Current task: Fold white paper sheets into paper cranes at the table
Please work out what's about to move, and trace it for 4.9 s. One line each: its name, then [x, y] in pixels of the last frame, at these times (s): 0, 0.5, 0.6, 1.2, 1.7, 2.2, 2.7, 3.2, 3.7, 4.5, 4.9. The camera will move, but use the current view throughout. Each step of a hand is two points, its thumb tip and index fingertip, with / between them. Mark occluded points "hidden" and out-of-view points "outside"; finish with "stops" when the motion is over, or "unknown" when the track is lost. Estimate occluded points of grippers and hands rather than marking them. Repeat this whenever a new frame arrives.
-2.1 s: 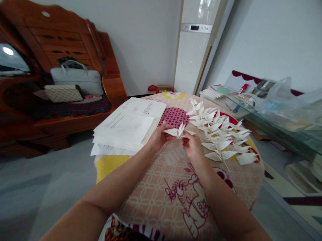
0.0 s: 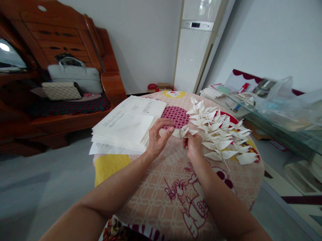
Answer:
white paper crane: [183, 133] [182, 134] [182, 134] [182, 134] [180, 135] [177, 134] stops
left hand: [175, 127]/[175, 127] [180, 134]/[181, 130] [180, 134]/[181, 129] [179, 133]/[180, 132] [175, 133]/[177, 132] [176, 134]/[177, 134] [177, 134]/[177, 134] [175, 133]/[176, 133] [177, 134]/[179, 133] [178, 133]/[178, 135] [170, 128]/[171, 128]
right hand: [185, 130]/[185, 135] [183, 130]/[182, 135] [182, 130]/[182, 136] [181, 131]/[181, 138] [180, 130]/[180, 135] [180, 134]/[177, 131] [181, 133]/[178, 133] [180, 134]/[177, 134] [179, 132]/[181, 132] [180, 131]/[181, 131] [185, 135]/[177, 127]

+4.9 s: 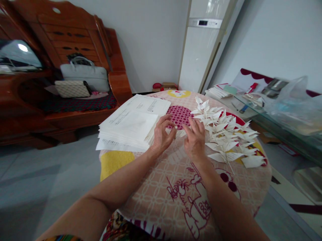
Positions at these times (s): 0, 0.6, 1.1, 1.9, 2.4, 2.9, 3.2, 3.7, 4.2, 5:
left hand: [174, 127]/[175, 127] [170, 126]/[175, 119] [173, 133]/[175, 132] [178, 133]/[178, 134] [176, 133]/[176, 135] [174, 132]/[178, 134] [175, 132]/[179, 136] stops
right hand: [189, 135]/[181, 126] [194, 132]/[187, 125] [193, 132]/[187, 126] [187, 135]/[186, 137] [186, 135]/[184, 138] [183, 135]/[181, 139] [183, 135]/[181, 139] [182, 133]/[182, 141] stops

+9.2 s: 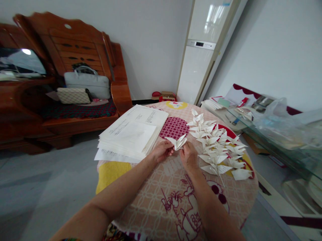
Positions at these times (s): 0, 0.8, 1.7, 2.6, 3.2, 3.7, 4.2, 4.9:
white paper crane: [178, 143] [179, 144] [179, 144] [181, 143] [180, 141] [180, 141] [179, 141] [190, 137]
left hand: [176, 144]/[172, 148] [173, 148]/[178, 143] unknown
right hand: [184, 149]/[179, 144] [184, 149]/[180, 144] [181, 149]/[180, 150] [182, 148]/[180, 151] [183, 147]/[181, 151] [182, 147]/[180, 151] [182, 147]/[180, 151] [192, 145]/[189, 147]

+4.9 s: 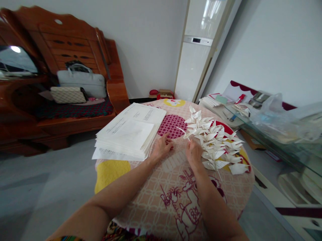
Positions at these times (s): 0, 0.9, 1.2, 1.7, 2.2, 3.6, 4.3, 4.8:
square white paper sheet: [135, 134] [135, 134] [135, 134] [135, 134] [135, 134] [146, 132] [165, 135] [168, 158]
left hand: [172, 143]/[171, 134] [171, 144]/[174, 139] [172, 144]/[174, 140] [172, 144]/[175, 141] [169, 141]/[171, 141] [157, 136]/[158, 138] [160, 132]/[158, 134] [151, 126]/[153, 126]
right hand: [190, 141]/[188, 144] [185, 143]/[186, 138] [187, 142]/[188, 137] [190, 141]/[190, 137] [170, 149]/[172, 154] [174, 146]/[174, 153] [171, 149]/[176, 134] [183, 165]/[173, 154]

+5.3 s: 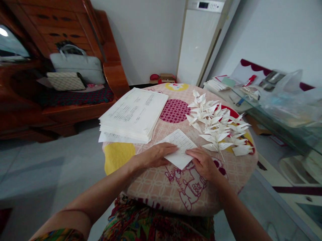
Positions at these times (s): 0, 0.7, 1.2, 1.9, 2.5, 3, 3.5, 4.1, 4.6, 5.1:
square white paper sheet: [178, 148] [178, 143] [178, 143] [178, 143] [180, 143] [181, 143] [182, 141] [183, 144] [181, 143] [178, 143]
left hand: [170, 163]/[179, 152] [167, 141]/[169, 133] [166, 142]/[169, 135] [167, 140]/[168, 135] [170, 141]/[178, 140] [179, 147]/[182, 140] [179, 148]/[183, 140] [179, 148]/[183, 140] [178, 150]/[182, 140] [160, 146]/[173, 142]
right hand: [193, 157]/[184, 154] [191, 145]/[189, 141] [191, 145]/[189, 142] [191, 145]/[189, 143] [191, 144]/[189, 143] [196, 145]/[193, 144] [183, 149]/[181, 150] [203, 156]/[200, 157] [186, 149]/[186, 143] [186, 150]/[186, 143]

